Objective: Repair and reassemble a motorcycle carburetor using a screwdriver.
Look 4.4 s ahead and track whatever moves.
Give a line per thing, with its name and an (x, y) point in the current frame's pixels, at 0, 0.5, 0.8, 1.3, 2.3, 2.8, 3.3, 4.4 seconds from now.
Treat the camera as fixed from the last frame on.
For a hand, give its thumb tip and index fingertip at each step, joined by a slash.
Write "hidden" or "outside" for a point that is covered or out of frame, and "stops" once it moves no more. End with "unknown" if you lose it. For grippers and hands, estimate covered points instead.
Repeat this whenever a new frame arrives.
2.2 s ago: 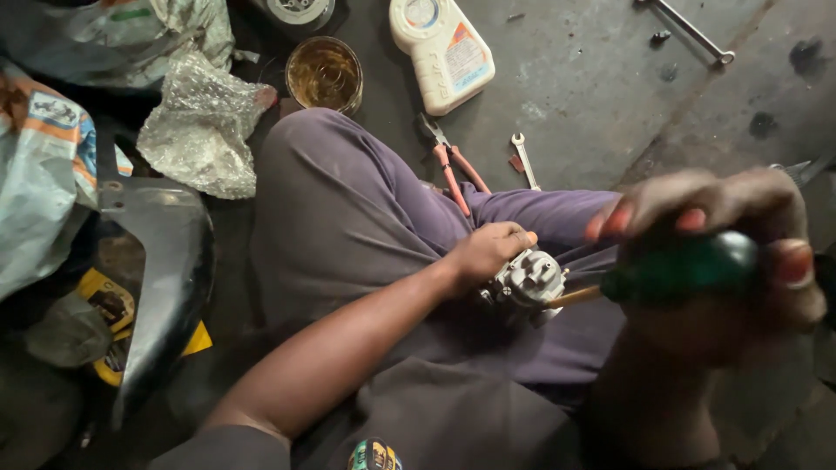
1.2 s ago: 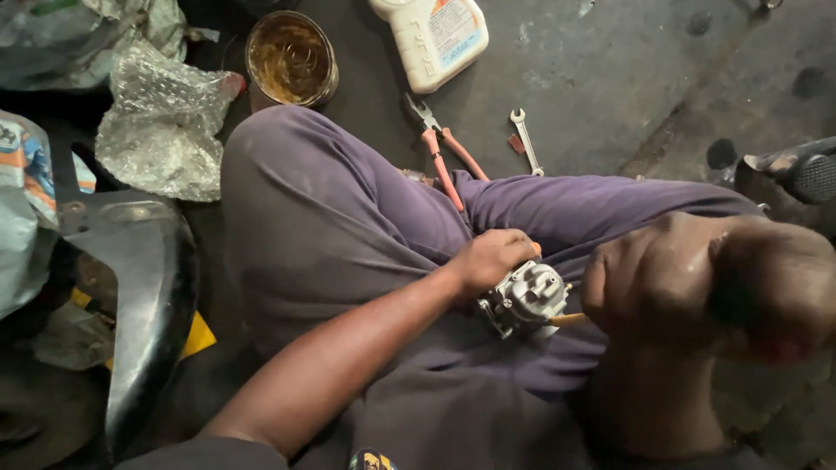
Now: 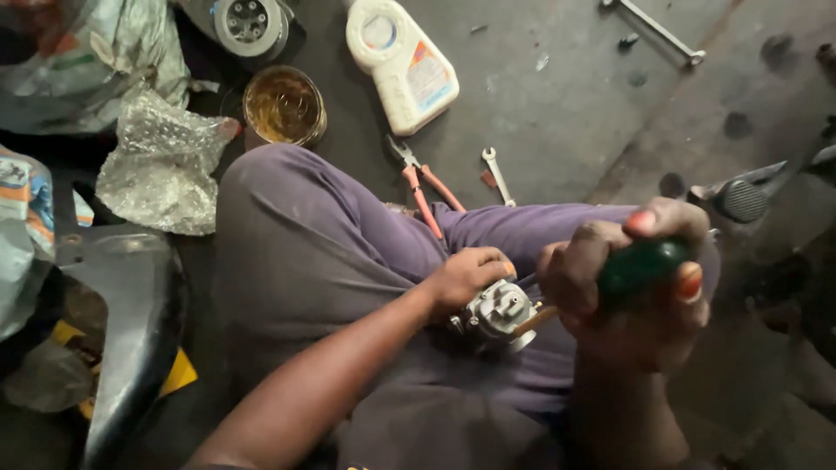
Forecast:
green-handled screwdriver with yellow shaft: (607, 285) (691, 274) (682, 258) (662, 236) (624, 220) (646, 217) (660, 227) (653, 272)
left hand: (508, 268)/(512, 279) (515, 273)/(519, 283) (523, 260)/(526, 271) stops
right hand: (724, 283)/(645, 240) outside/(788, 220) (813, 253)/(747, 191) (781, 221)/(720, 177) (709, 195)/(679, 160) (729, 215)/(686, 228) (726, 216)/(695, 215) (745, 283)/(661, 307)

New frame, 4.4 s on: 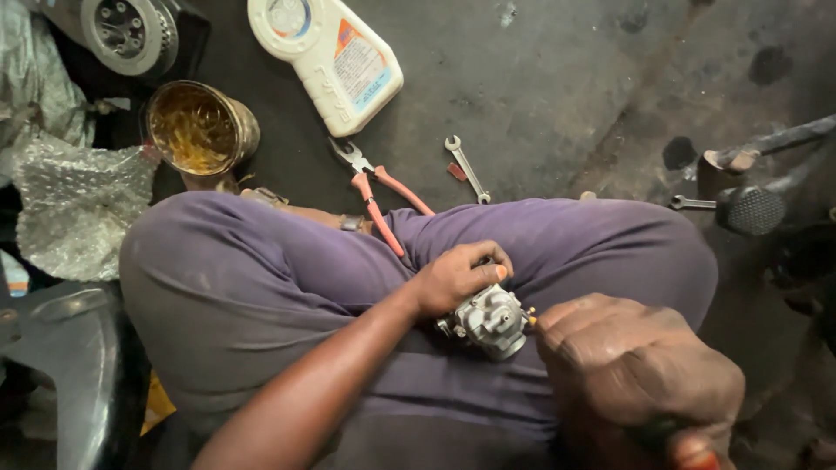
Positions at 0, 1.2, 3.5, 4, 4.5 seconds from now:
silver metal carburetor: (491, 320) (526, 306) hidden hidden hidden
green-handled screwdriver with yellow shaft: (601, 385) (670, 346) hidden hidden hidden
left hand: (503, 274)/(507, 276) (523, 262)/(527, 256) unknown
right hand: (710, 451)/(616, 420) outside/(713, 342) (603, 348)/(574, 343) (604, 320)/(571, 318) outside

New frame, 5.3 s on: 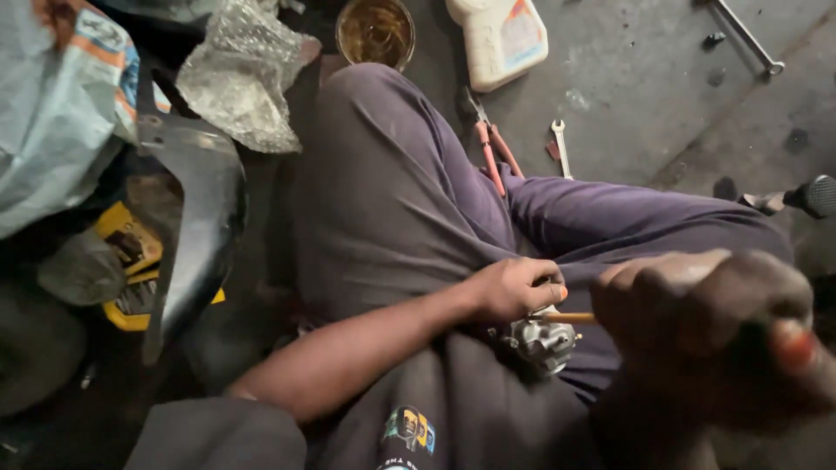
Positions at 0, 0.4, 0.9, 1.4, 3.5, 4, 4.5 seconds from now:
silver metal carburetor: (541, 339) (538, 329) (539, 318) (539, 319) hidden hidden (499, 359)
green-handled screwdriver with yellow shaft: (673, 329) (663, 336) (705, 386) (671, 362) hidden hidden hidden
left hand: (563, 295)/(557, 292) (560, 290)/(557, 287) (558, 273)/(555, 278) (559, 273)/(557, 278) unknown
right hand: (723, 303)/(659, 326) (573, 257)/(559, 270) (684, 337)/(662, 353) (821, 374)/(788, 391) unknown

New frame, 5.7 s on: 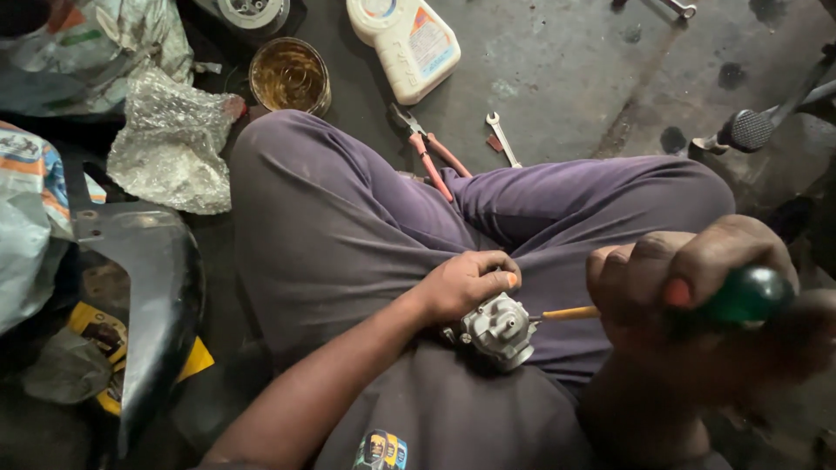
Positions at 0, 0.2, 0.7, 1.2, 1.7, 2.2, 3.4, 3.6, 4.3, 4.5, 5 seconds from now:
silver metal carburetor: (496, 329) (496, 331) (494, 331) (494, 331) (484, 330) (441, 289) (405, 277) (405, 279) (494, 307) stops
green-handled screwdriver with yellow shaft: (673, 307) (671, 308) (658, 306) (643, 327) (643, 328) (744, 260) (468, 247) (469, 246) (693, 324) (665, 315) (660, 323)
left hand: (513, 282)/(515, 287) (513, 282)/(514, 288) (511, 283)/(513, 290) (511, 283)/(512, 289) (503, 285)/(502, 289) (421, 245)/(432, 233) (364, 261)/(386, 220) (375, 264)/(388, 224) (509, 270)/(512, 257) (513, 271)/(521, 263) (513, 269)/(523, 264)
right hand: outside/(692, 300) outside/(689, 303) (813, 319)/(668, 281) (770, 367)/(700, 372) (731, 362)/(683, 350) (773, 279)/(707, 251) (441, 315)/(426, 243) (448, 315)/(430, 239) (769, 290)/(677, 265) (830, 352)/(713, 306) (834, 339)/(697, 324)

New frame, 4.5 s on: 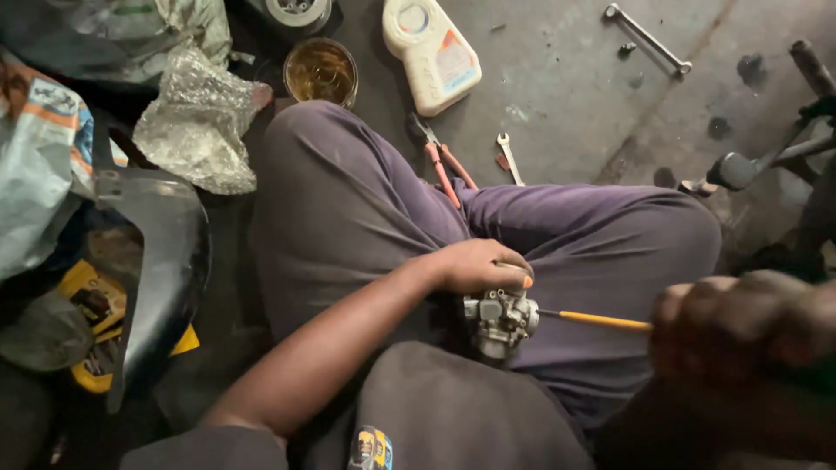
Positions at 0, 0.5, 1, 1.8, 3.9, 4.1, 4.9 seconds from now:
silver metal carburetor: (500, 317) (501, 319) (501, 315) (503, 314) (494, 295) (494, 292) (500, 303)
green-handled screwdriver with yellow shaft: (679, 332) (670, 340) (635, 354) (624, 351) hidden (596, 380) (607, 340)
left hand: (523, 285)/(527, 281) (523, 283)/(529, 283) (529, 277)/(528, 276) (533, 279)/(527, 276) (496, 267)/(503, 242) (496, 261)/(501, 240) (507, 253)/(509, 245)
right hand: (823, 374)/(723, 328) (824, 366)/(705, 344) (808, 404)/(699, 343) (696, 394)/(692, 407) unknown

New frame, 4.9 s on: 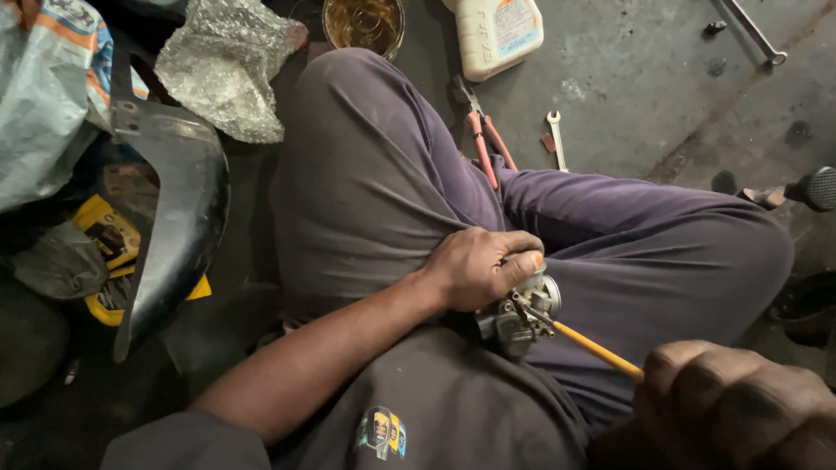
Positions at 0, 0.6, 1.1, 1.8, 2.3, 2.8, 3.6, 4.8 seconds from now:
green-handled screwdriver with yellow shaft: (640, 375) (614, 373) (611, 368) (608, 362) (678, 379) (619, 347) (638, 376) (678, 330)
right hand: (796, 445)/(755, 464) (761, 460)/(723, 466) unknown

